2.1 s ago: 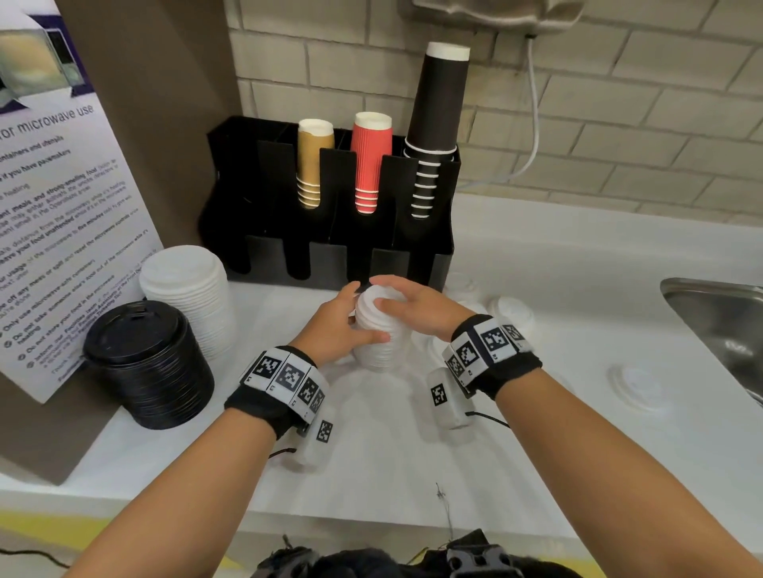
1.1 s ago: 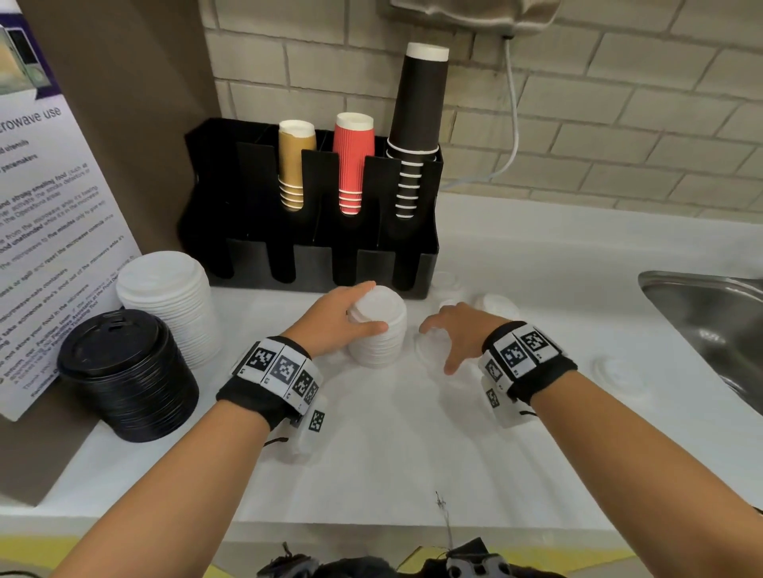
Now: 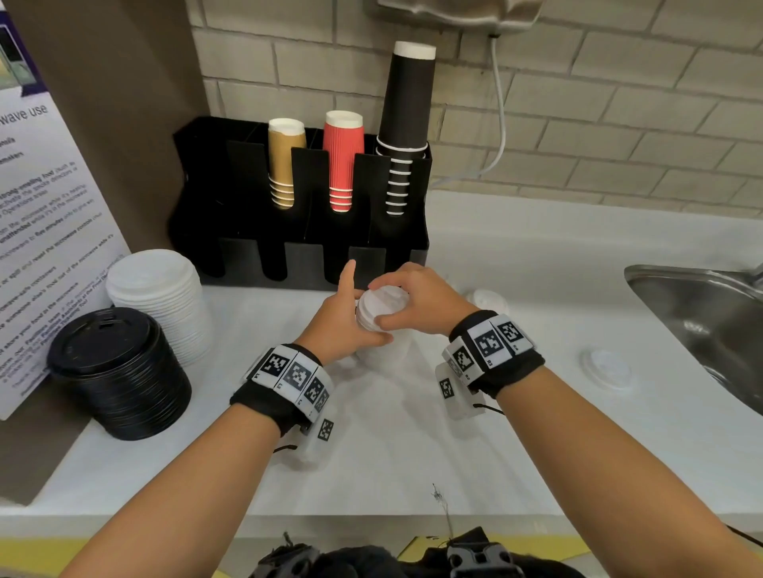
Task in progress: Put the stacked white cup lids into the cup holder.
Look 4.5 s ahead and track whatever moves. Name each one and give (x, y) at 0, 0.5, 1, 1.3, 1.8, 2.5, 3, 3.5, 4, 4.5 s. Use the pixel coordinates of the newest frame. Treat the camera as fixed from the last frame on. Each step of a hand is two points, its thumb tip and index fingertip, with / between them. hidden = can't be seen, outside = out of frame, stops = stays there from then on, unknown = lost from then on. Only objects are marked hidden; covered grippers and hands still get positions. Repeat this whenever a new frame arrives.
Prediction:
white cup lid: (520, 362) (520, 362) (471, 303) (450, 277) (395, 305) (408, 307) (408, 307) (408, 307) hidden hidden
white cup lid: (607, 368) (607, 368) (607, 368) (607, 368) (607, 368) hidden hidden (494, 304) (406, 305) (407, 303)
left hand: (391, 335)/(354, 261) (393, 325)/(382, 279) (402, 331)/(394, 283) (403, 333)/(396, 284) (407, 332)/(366, 258) (404, 333)/(404, 285) (412, 334)/(413, 284) (417, 334)/(408, 278) (416, 333)/(364, 256) (418, 328)/(401, 282)
right hand: (374, 320)/(369, 284) (489, 285)/(483, 286) (490, 392)/(506, 341) (436, 267)/(446, 249) (393, 320)/(403, 287) (519, 297)/(538, 290) (578, 373)/(595, 355) (495, 299)/(494, 278) (398, 314)/(393, 281) (413, 297)/(418, 275)

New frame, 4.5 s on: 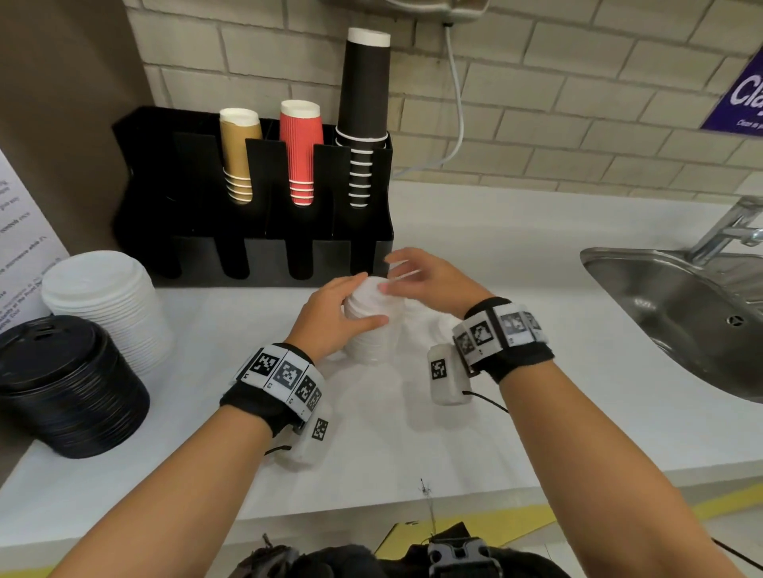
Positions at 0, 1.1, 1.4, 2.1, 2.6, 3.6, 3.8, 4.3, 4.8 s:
white cup lid: hidden hidden hidden hidden (421, 304) (375, 293) stops
left hand: (385, 319)/(366, 273) (388, 322)/(339, 244) (387, 320)/(332, 242) (389, 316)/(369, 271) (388, 317)/(371, 273) (393, 323)/(353, 255) (396, 319)/(377, 267) stops
right hand: (378, 288)/(383, 265) (382, 296)/(383, 269) (370, 300)/(362, 270) (419, 302)/(425, 287) (407, 301)/(421, 280) (365, 304)/(365, 267) (363, 307)/(370, 266) (436, 295)/(446, 269) (444, 258)/(445, 254)

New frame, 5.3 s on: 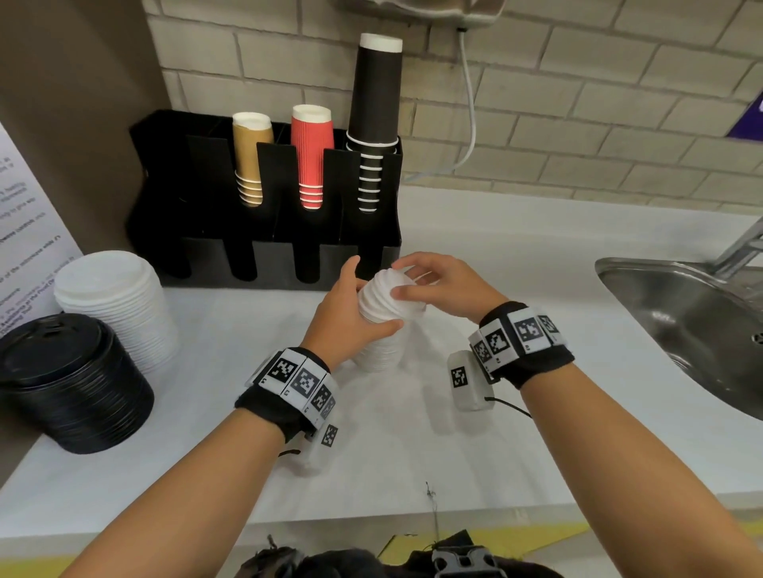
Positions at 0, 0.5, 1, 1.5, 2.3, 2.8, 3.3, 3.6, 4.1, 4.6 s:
white cup lid: (395, 292) (387, 289) (394, 285) (403, 278) (385, 287) (382, 292) (385, 292) (385, 292) (385, 292) hidden
white cup lid: hidden hidden hidden hidden hidden hidden hidden hidden (435, 260) (388, 290)
left hand: (401, 322)/(358, 255) (400, 317)/(375, 271) (395, 317)/(373, 276) (390, 309)/(370, 277) (393, 318)/(374, 276) (392, 316)/(372, 280) (394, 311)/(381, 280) (394, 314)/(380, 279) (395, 318)/(383, 279) (401, 317)/(376, 265)
right hand: (393, 290)/(391, 269) (379, 293)/(378, 265) (388, 285)/(386, 260) (400, 270)/(394, 256) (376, 296)/(369, 267) (375, 300)/(365, 272) (419, 281)/(421, 273) (411, 288)/(416, 276) (419, 247)/(432, 242) (388, 295)/(374, 267)

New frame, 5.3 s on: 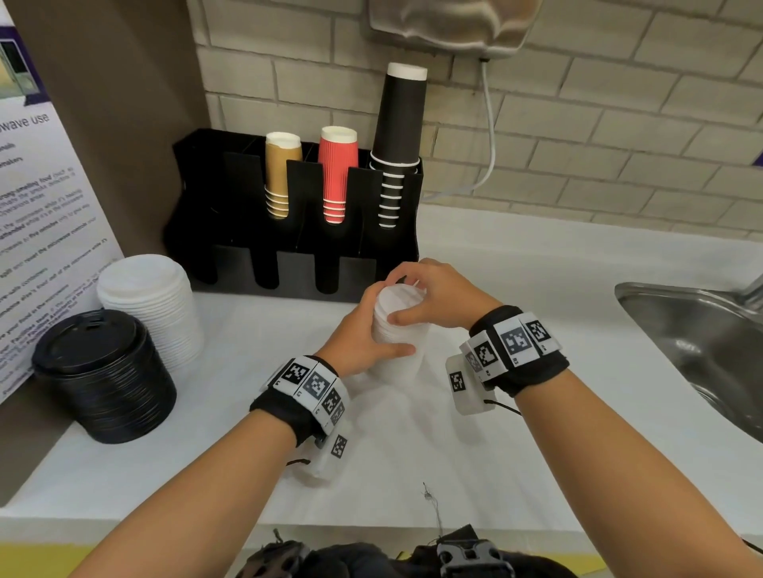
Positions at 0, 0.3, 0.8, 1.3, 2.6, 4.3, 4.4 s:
short stack of white cup lids: hidden hidden (340, 307) (339, 312) (279, 239) (261, 248) hidden
left hand: (415, 347)/(395, 284) (406, 344)/(381, 295) (322, 336)/(306, 295) (291, 320)/(286, 298) (284, 202)/(311, 205) (248, 280)/(254, 282) (248, 282)/(255, 285)
right hand: (389, 315)/(384, 283) (390, 341)/(369, 288) (346, 339)/(316, 286) (351, 347)/(315, 303) (279, 301)/(259, 211) (267, 240)/(268, 223) unknown

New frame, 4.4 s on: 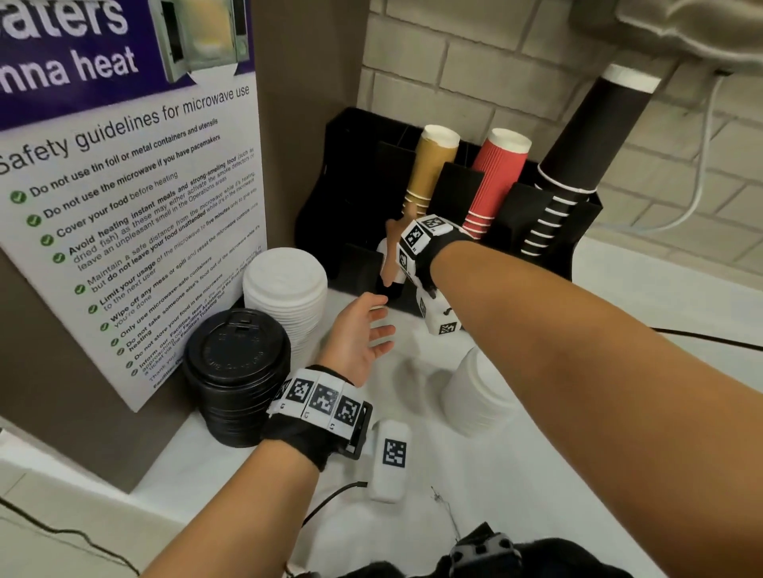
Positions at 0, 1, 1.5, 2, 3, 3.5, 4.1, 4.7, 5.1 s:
short stack of white cup lids: (489, 374) (489, 374) (489, 374) (489, 374) (436, 352) (393, 348) (408, 259) (393, 253) (389, 244)
left hand: (384, 297)/(389, 301) (377, 303)/(384, 300) (373, 303)/(380, 301) (384, 302)/(390, 299) (454, 394)/(419, 339) (388, 379)/(351, 299) (352, 216)/(403, 218) (338, 209)/(394, 209) (339, 201)/(394, 209)

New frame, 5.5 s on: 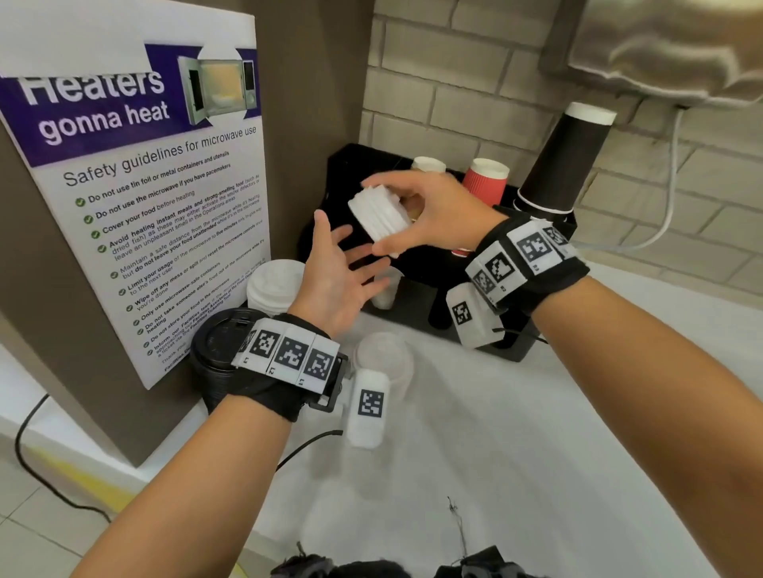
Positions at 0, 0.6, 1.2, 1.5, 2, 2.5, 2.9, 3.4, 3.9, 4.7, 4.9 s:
short stack of white cup lids: (380, 216) (377, 255) (378, 271) (379, 274) (390, 271) (390, 271) hidden hidden hidden hidden hidden
short stack of white cup lids: (384, 359) (384, 359) (384, 359) (384, 359) (374, 371) (384, 330) (406, 262) (410, 268) (396, 255) (399, 244) (397, 228)
left hand: (323, 212)/(360, 222) (325, 235)/(343, 233) (326, 236)/(340, 233) (323, 231)/(339, 229) (321, 240)/(335, 237) (330, 256)/(339, 252) (393, 262)/(396, 242) (407, 264)/(407, 248) (398, 253)/(397, 238) (397, 238)/(401, 225) (379, 217)/(387, 212)
right hand: (373, 248)/(365, 183) (378, 283)/(388, 240) (386, 296)/(388, 268) (386, 302)/(379, 280) (394, 408)/(342, 348) (392, 361)/(354, 309) (405, 294)/(388, 229) (428, 273)/(397, 230) (411, 271)/(391, 216) (407, 278)/(380, 208) (402, 261)/(379, 200)

